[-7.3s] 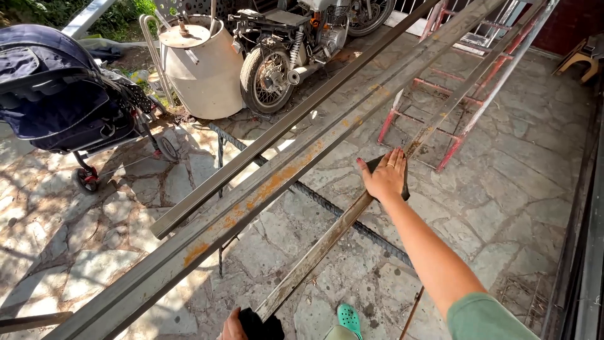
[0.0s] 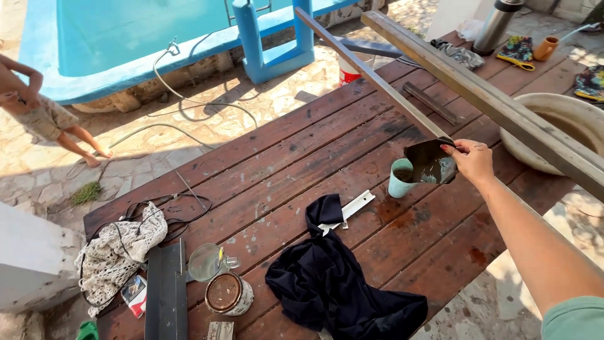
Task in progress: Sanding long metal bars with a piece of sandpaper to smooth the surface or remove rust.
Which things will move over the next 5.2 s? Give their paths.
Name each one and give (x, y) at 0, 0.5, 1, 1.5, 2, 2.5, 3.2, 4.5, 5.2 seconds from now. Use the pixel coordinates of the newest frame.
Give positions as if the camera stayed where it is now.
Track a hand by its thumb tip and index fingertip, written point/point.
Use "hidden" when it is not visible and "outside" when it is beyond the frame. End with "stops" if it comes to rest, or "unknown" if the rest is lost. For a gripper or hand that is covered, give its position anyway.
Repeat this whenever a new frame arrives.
dark sandpaper sheet: (429, 161) outside outside hidden hidden hidden hidden hidden hidden
right hand: (442, 147)/(451, 147) outside unknown

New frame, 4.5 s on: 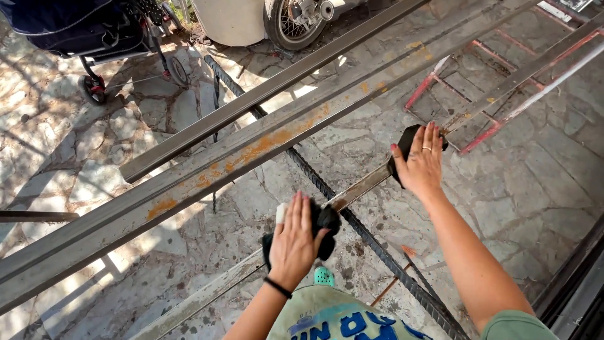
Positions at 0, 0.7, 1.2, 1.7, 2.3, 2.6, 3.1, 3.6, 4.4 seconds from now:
dark sandpaper sheet: (412, 149) (383, 163) (374, 173) (376, 177) (450, 109) (400, 151) (426, 130) (460, 108) (406, 153)
black rag: (310, 230) (313, 212) (265, 253) (293, 237) (298, 240) (295, 235) stops
left hand: (328, 227)/(308, 196) (306, 219)/(291, 207) (271, 244)/(274, 210) (287, 217)/(293, 213) (304, 223)/(288, 217) (302, 223)/(285, 222) (302, 222)/(286, 221) (302, 222)/(285, 226) (303, 221)/(285, 231)
right hand: (392, 143)/(421, 127) (353, 160)/(380, 137) (337, 172)/(368, 145) (340, 178)/(372, 147) (418, 105)/(456, 93) (363, 150)/(394, 124) (399, 125)/(431, 108) (434, 104)/(470, 94) (379, 156)/(417, 131)

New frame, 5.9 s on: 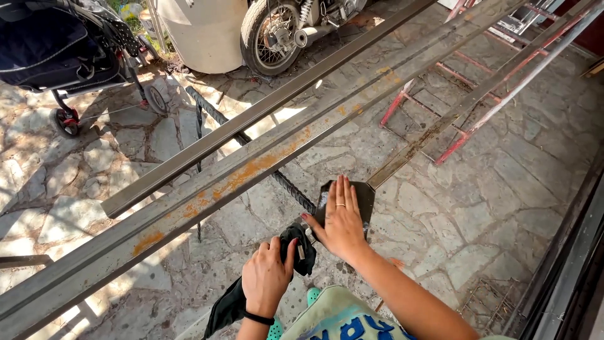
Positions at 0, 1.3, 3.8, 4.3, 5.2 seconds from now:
dark sandpaper sheet: (347, 204) (358, 189) (397, 158) (419, 133) (419, 134)
black rag: (293, 253) (292, 253) (278, 244) (297, 240) (299, 246)
left hand: (295, 244)/(278, 255) (296, 245)/(279, 256) (297, 253)/(284, 233) (294, 240)/(287, 228) (297, 246)/(287, 235)
right hand: (307, 208)/(339, 175) (322, 191)/(354, 167) (361, 162)/(390, 138) (388, 135)/(419, 116) (397, 134)/(423, 121)

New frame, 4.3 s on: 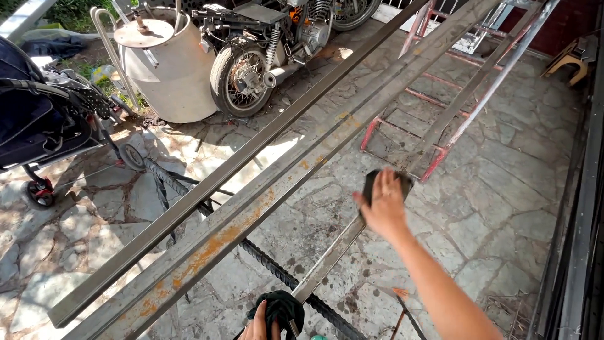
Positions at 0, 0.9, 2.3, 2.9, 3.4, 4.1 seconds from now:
dark sandpaper sheet: (385, 188) (386, 187) (357, 228) (384, 206) (352, 254) (355, 252)
right hand: (353, 194)/(382, 169) (362, 191)/(388, 172) (323, 233)/(351, 201) (354, 246)/(365, 204) (348, 303)/(342, 243) (345, 303)/(340, 242)

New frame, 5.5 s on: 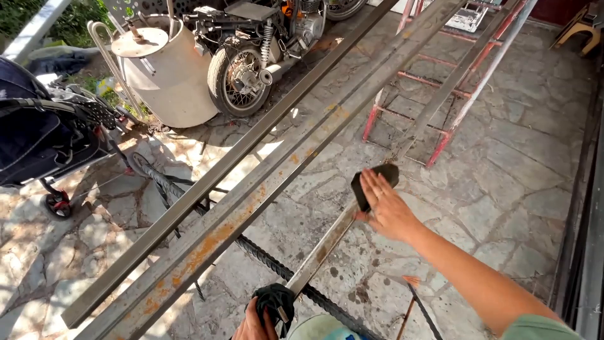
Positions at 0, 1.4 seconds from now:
dark sandpaper sheet: (374, 183) (353, 220)
right hand: (356, 218)/(361, 178) (342, 267)/(338, 210)

